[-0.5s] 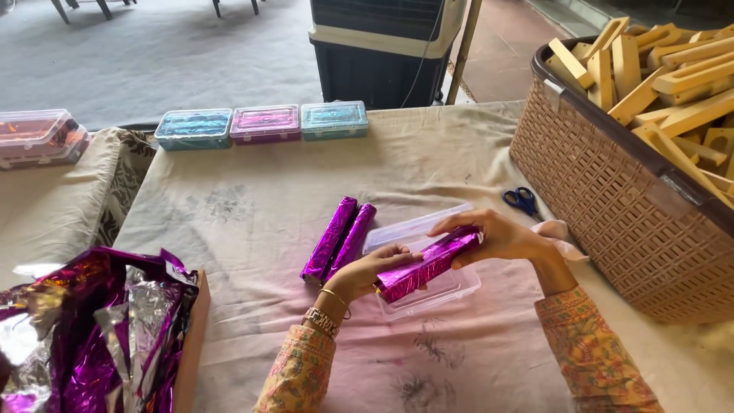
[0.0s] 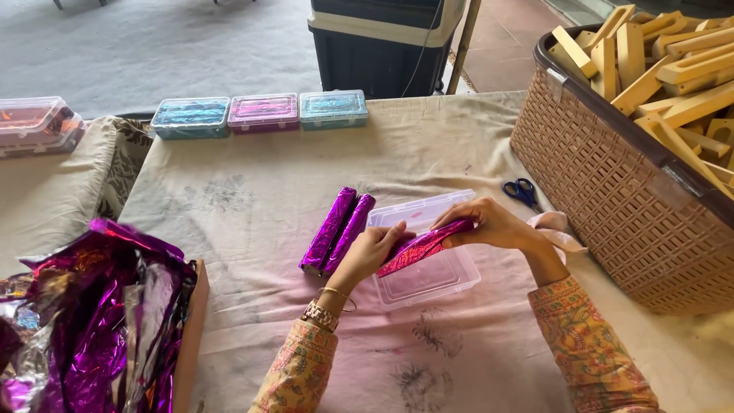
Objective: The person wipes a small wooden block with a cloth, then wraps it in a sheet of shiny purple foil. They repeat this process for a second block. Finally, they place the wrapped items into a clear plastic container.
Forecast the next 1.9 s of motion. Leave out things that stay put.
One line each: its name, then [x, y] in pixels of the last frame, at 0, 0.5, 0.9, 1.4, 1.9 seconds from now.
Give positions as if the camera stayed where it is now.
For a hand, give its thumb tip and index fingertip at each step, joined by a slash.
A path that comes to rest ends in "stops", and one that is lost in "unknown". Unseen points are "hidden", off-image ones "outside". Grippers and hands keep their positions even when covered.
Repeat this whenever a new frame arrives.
left hand: [405, 225]/[414, 239] [413, 247]/[416, 238] [409, 247]/[416, 241] [405, 254]/[404, 253] [409, 248]/[411, 243]

